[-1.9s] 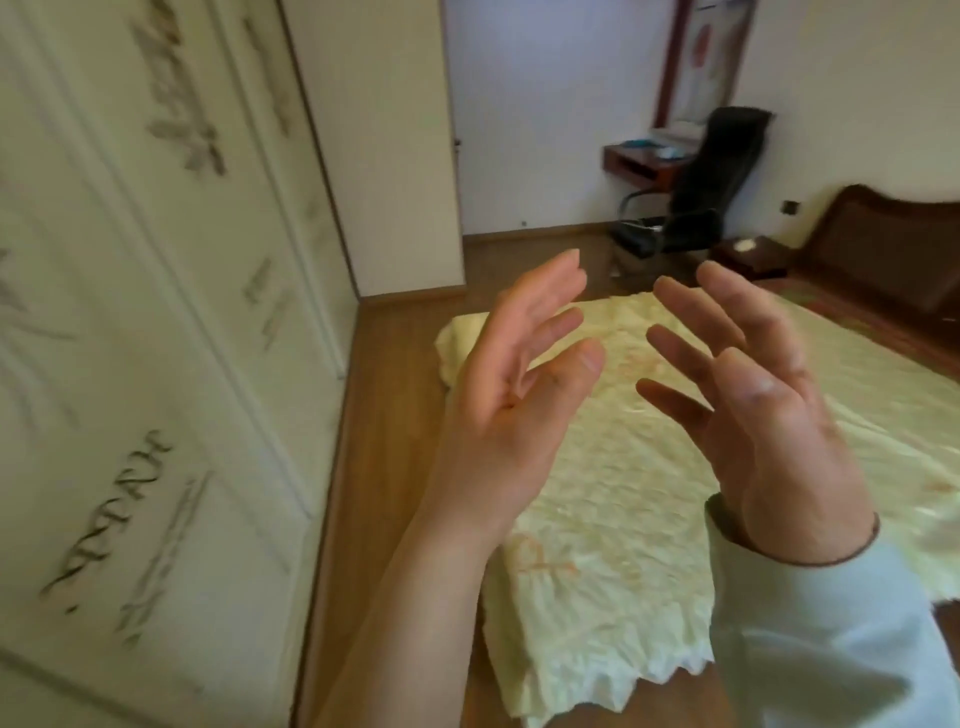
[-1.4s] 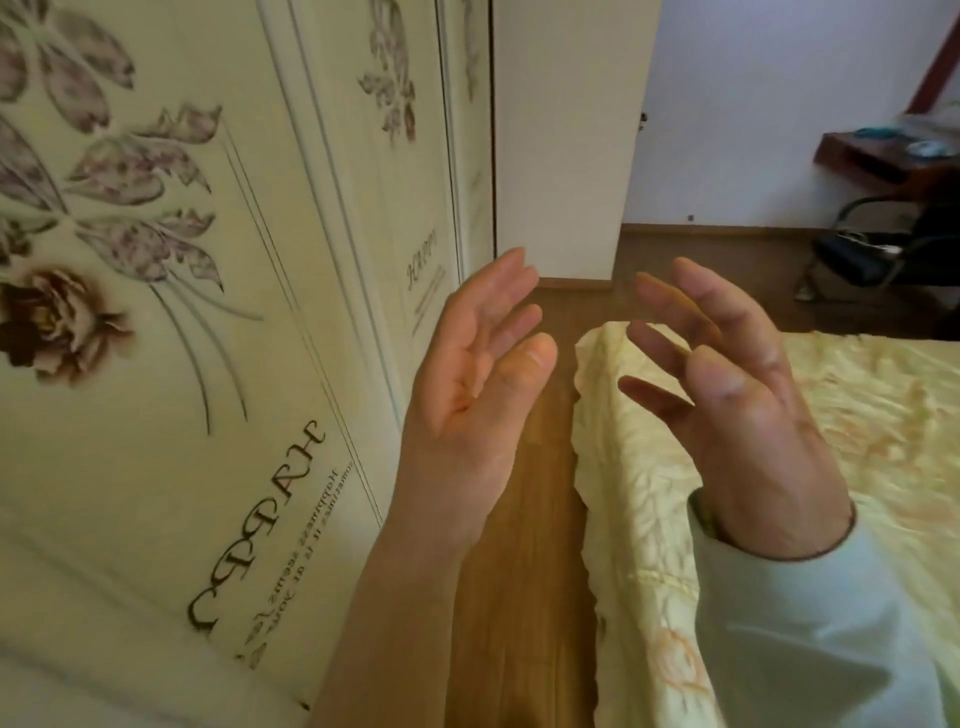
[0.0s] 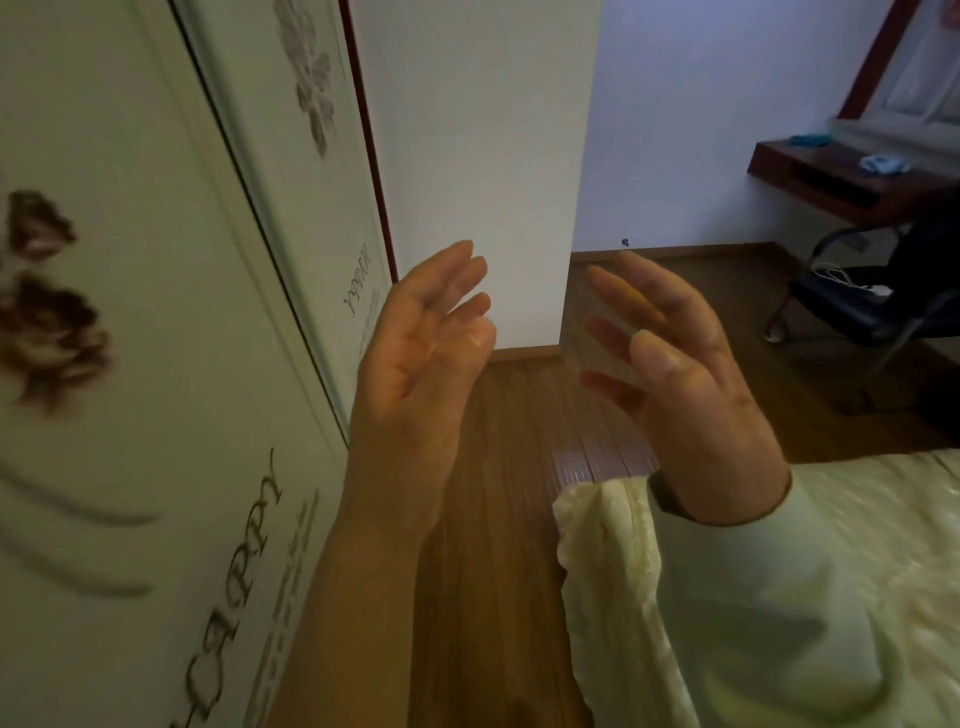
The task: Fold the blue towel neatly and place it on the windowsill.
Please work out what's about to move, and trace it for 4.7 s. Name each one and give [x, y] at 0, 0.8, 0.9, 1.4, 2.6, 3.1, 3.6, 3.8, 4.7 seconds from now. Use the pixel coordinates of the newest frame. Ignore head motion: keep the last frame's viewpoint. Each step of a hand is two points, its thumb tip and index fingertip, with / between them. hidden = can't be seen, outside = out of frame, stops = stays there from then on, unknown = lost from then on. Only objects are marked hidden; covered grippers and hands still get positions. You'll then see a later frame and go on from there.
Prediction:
left hand: [484, 301]/[471, 238] [513, 105]/[513, 84] [525, 97]/[526, 78] [601, 77]/[606, 62] [739, 59]/[745, 50] [802, 56]/[807, 49] [858, 66]/[865, 60] [875, 75]/[883, 69] [903, 155]/[907, 155]
right hand: [636, 330]/[620, 244] [549, 105]/[555, 85] [556, 95]/[562, 77] [623, 79]/[633, 66] [751, 61]/[763, 53] [811, 59]/[822, 53] [865, 65]/[877, 62] [886, 75]/[896, 75] [908, 150]/[913, 148]

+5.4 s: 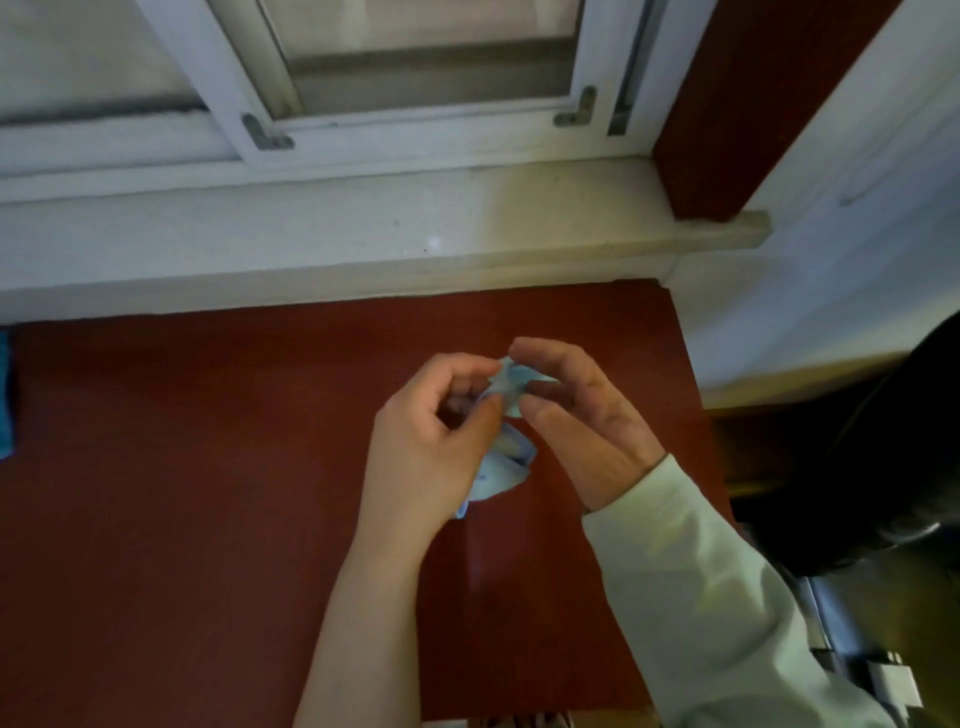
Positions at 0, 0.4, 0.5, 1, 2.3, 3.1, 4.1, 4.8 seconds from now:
light blue patterned towel: [495, 435] [421, 379] [369, 347] [199, 361] outside [183, 306] hidden hidden
left hand: [489, 398]/[501, 371] [322, 247]/[345, 132] unknown
right hand: [522, 404]/[505, 349] [420, 258]/[391, 204] [367, 201]/[334, 121] [321, 171]/[282, 106] unknown

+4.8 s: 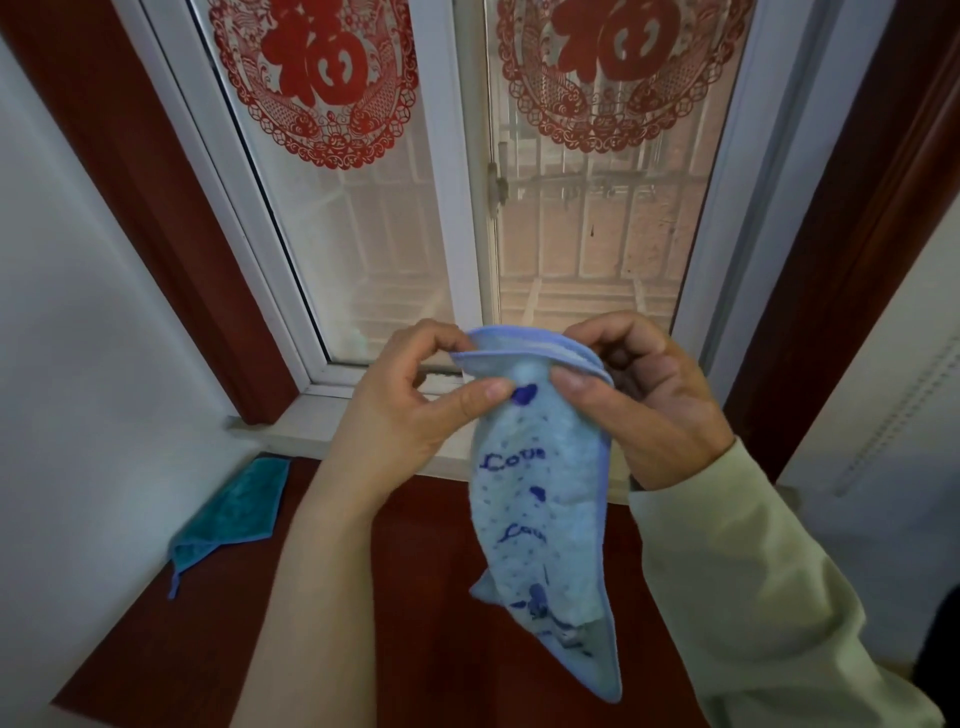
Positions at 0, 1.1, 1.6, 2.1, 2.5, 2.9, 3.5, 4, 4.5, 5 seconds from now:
light blue patterned towel: [543, 495] [581, 487] [529, 433] [564, 456] [515, 445] [579, 471] [564, 490] [571, 473] [587, 489] [616, 509]
left hand: [511, 383]/[476, 370] [550, 433]/[553, 407] [497, 318]/[521, 319] [533, 395]/[541, 372] [515, 370]/[535, 367] [513, 412]/[488, 370] [519, 443]/[512, 349] [517, 418]/[511, 369] [513, 413]/[508, 387] [540, 431]/[518, 406]
right hand: [552, 381]/[565, 353] [599, 327]/[580, 328] [562, 466]/[523, 422] [566, 401]/[543, 360] [567, 437]/[540, 426] [596, 391]/[569, 386] [601, 430]/[576, 408] [609, 468]/[606, 368] [627, 454]/[624, 385] [660, 467]/[648, 396]

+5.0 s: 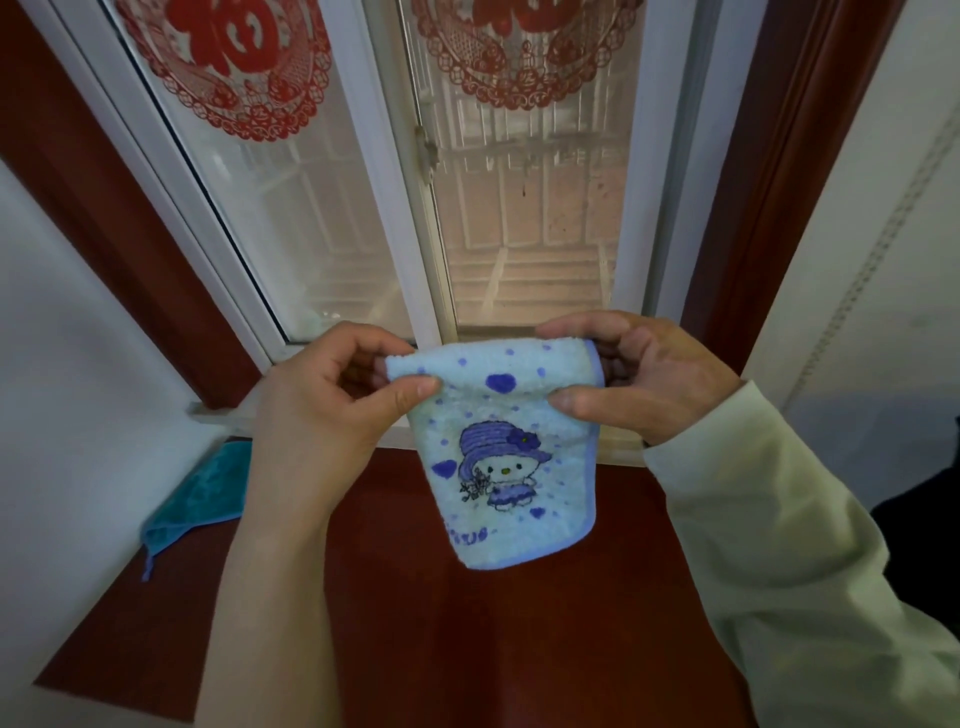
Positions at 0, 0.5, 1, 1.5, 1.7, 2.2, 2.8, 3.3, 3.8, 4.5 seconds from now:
light blue patterned towel: [507, 447] [487, 450] [513, 432] [483, 435] [487, 428] [464, 408] [427, 455] [407, 467] [340, 437] [237, 410]
left hand: [434, 380]/[408, 356] [439, 367]/[396, 334] [470, 416]/[488, 382] [416, 342]/[449, 341] [435, 391]/[426, 333] [393, 427]/[392, 354] [336, 408]/[324, 394] [302, 394]/[307, 357] [253, 396]/[265, 382] [173, 415]/[177, 358]
right hand: [551, 406]/[537, 340] [535, 361]/[538, 343] [561, 367]/[547, 302] [513, 374]/[480, 374] [521, 360]/[486, 356] [496, 408]/[478, 359] [478, 405]/[449, 338] [456, 401]/[443, 392] [409, 374]/[390, 365] [279, 388]/[273, 284]

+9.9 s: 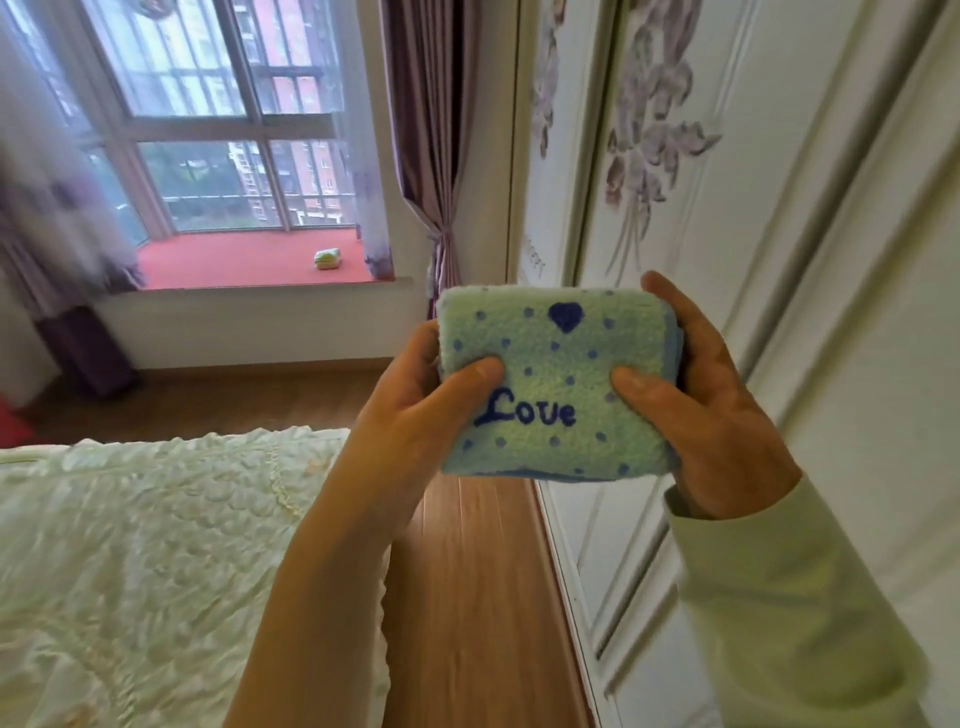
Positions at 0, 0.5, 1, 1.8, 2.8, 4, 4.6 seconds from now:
light blue patterned towel: [558, 383] [449, 223] [402, 170] [307, 145] [294, 165] [322, 253] [324, 253]
left hand: [488, 373]/[492, 340] [413, 210]/[415, 201] [380, 167]/[380, 162] [290, 142]/[291, 141] [281, 160]/[284, 163] [314, 255]/[314, 254] [314, 255]/[314, 253]
right hand: [622, 376]/[650, 279] [468, 212]/[480, 167] [419, 166]/[422, 138] [316, 142]/[317, 124] [300, 162]/[305, 155] [329, 251]/[336, 247] [328, 252]/[337, 247]

